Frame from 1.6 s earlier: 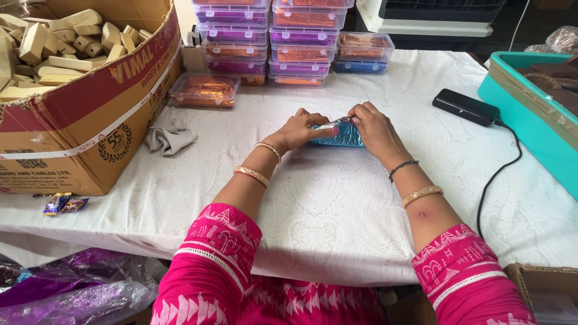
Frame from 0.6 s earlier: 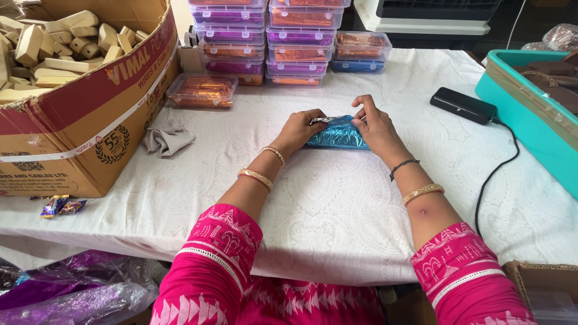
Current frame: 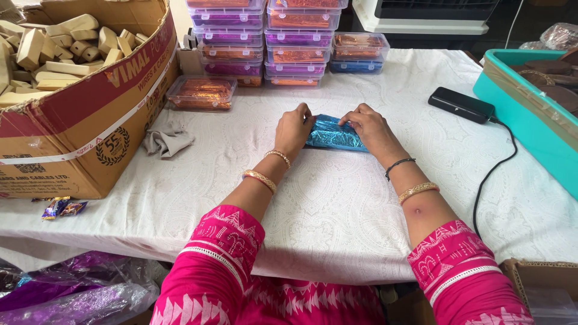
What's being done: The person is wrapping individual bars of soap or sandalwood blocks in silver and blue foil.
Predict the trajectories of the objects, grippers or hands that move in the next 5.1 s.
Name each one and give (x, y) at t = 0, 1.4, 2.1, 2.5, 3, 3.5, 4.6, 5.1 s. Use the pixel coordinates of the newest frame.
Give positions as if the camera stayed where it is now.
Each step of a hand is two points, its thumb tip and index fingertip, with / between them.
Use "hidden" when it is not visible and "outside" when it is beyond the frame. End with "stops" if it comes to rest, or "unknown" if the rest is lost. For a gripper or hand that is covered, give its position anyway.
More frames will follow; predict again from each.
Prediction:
blue foil-wrapped bundle: (335, 135) (341, 142) (341, 141) (340, 142) (340, 143) (339, 143) (334, 137) (333, 115)
left hand: (315, 118)/(310, 118) (338, 149)/(339, 126) (333, 157)/(332, 133) (330, 161)/(327, 134) (332, 161)/(323, 136) (332, 160)/(324, 134) (329, 153)/(319, 132) (324, 127)/(321, 109)
right hand: (349, 126)/(339, 125) (338, 138)/(336, 124) (344, 154)/(339, 135) (344, 156)/(340, 136) (343, 155)/(344, 134) (353, 158)/(351, 133) (364, 141)/(358, 123) (367, 135)/(367, 115)

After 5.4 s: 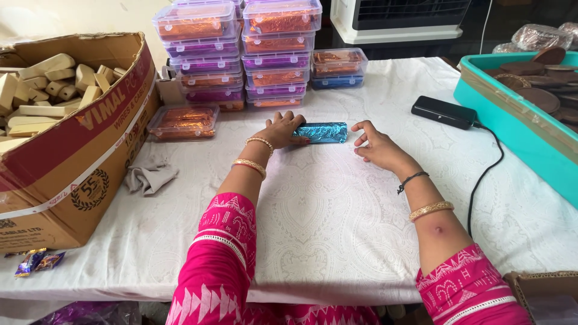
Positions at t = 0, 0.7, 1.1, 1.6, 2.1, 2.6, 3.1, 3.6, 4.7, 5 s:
blue foil-wrapped bundle: (318, 134) (321, 148) stops
white wiping cloth: (149, 179) (133, 175) (211, 159) (303, 195) (309, 194) (312, 193) (314, 192) (313, 192) (363, 129) (378, 125)
pale wooden block: hidden hidden hidden hidden hidden hidden hidden hidden (311, 122) (354, 154)
left hand: (310, 144)/(305, 125) (172, 169)/(173, 159) (228, 159)/(233, 148) (97, 75)/(99, 73) (15, 161)/outside (31, 149)/(10, 174) (53, 143)/(28, 162) (53, 133)/(64, 129) (278, 156)/(298, 140) (329, 179)/(348, 161)
right hand: (355, 150)/(353, 132) (345, 155)/(344, 140) (322, 164)/(316, 148) (310, 194)/(303, 190) (315, 193)/(306, 184) (317, 193)/(308, 184) (319, 191)/(311, 185) (318, 193)/(310, 187) (371, 106)/(369, 108) (388, 103)/(389, 108)

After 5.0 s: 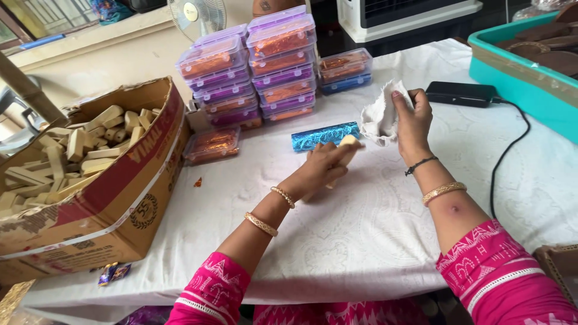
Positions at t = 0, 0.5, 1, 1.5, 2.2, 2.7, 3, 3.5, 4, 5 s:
white wiping cloth: (383, 116) (317, 128) hidden hidden (363, 130) (361, 123) (343, 125) (370, 118) (339, 130) (364, 110)
pale wooden block: (348, 144) (332, 136) (313, 126) (315, 137) (319, 149) (322, 157) (322, 157) hidden hidden hidden
pale wooden block: (329, 183) (322, 184) (322, 184) (322, 184) (322, 184) (318, 183) (330, 155) (337, 144) (329, 121) (336, 146)
left hand: (346, 173)/(361, 154) (307, 133)/(336, 132) (325, 132)/(314, 107) (316, 131)/(307, 117) (326, 143)/(318, 138) (329, 172)/(310, 169) (331, 179)/(321, 164) (343, 158)/(327, 139) (335, 139)/(314, 123) (335, 158)/(321, 143)
right hand: (395, 92)/(398, 98) (315, 139)/(312, 122) (335, 127)/(314, 127) (342, 121)/(337, 137) (358, 111)/(368, 134) (363, 105)/(368, 129) (345, 124)/(344, 128) (379, 96)/(360, 107) (342, 123)/(317, 120) (375, 103)/(358, 103)

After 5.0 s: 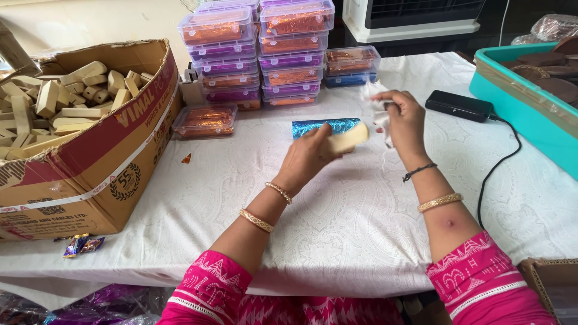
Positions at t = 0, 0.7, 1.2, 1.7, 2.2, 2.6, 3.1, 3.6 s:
white wiping cloth: (377, 108) (378, 160) (324, 148) (336, 145) (361, 156) (372, 130) (370, 109) (311, 130)
pale wooden block: hidden (337, 145) (334, 148) (331, 150) (338, 126) (340, 122) (349, 147) (341, 148)
pale wooden block: (345, 140) (339, 160) (337, 158) (334, 156) (346, 132) (347, 130) (351, 156) (343, 158)
left hand: (343, 152)/(329, 136) (330, 170)/(326, 143) (336, 169)/(326, 154) (341, 169)/(325, 151) (346, 150)/(331, 137) (343, 148)/(328, 126) (348, 171)/(335, 140) (308, 140)/(312, 123)
right hand: (389, 102)/(373, 100) (352, 154)/(359, 148) (332, 138)/(322, 134) (345, 145)/(337, 134) (356, 133)/(350, 125) (372, 116)/(367, 108) (384, 104)/(388, 93) (347, 131)/(344, 118)

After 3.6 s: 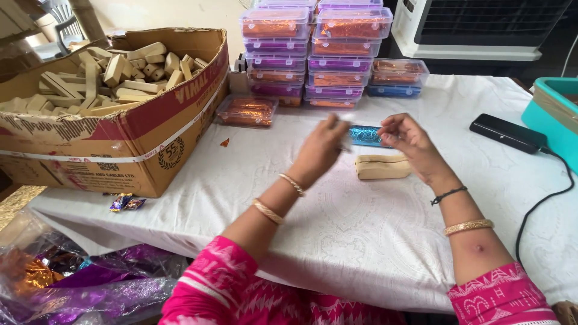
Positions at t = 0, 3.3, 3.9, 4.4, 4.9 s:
white wiping cloth: (346, 134) (212, 146) stops
silver and blue foil sheet: hidden (50, 235) (58, 222) (179, 181) (381, 188)
left hand: (342, 143)/(349, 126) (33, 240)/(23, 240) (19, 226)/(21, 227) (142, 168)/(150, 156) (371, 156)/(381, 154)

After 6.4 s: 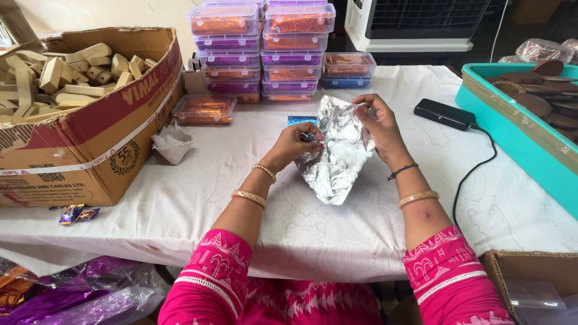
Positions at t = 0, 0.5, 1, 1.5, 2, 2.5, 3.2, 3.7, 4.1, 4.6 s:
pale wooden block: hidden hidden (394, 139) (396, 150) (388, 151) (388, 127) (343, 150) (339, 153) stops
pale wooden block: hidden hidden hidden hidden (387, 160) (384, 135) (341, 160) (338, 164) stops
silver and blue foil sheet: (336, 149) (329, 129) (352, 135) (353, 142) (341, 156) (344, 163) (341, 172) stops
left hand: (320, 147)/(322, 140) (310, 140)/(309, 102) (316, 151)/(324, 124) (316, 127)/(310, 123) (315, 159)/(322, 141) (334, 173)/(327, 152) (331, 180)/(323, 140) (316, 145)/(306, 122) (313, 143)/(316, 134) (314, 144)/(316, 143)
right hand: (352, 113)/(356, 105) (348, 158)/(345, 135) (381, 161)/(383, 140) (384, 166)/(378, 142) (392, 176)/(379, 144) (388, 151)/(393, 134) (349, 168)/(346, 146) (347, 172)/(342, 150) (346, 174)/(342, 149) (355, 158)/(359, 113)

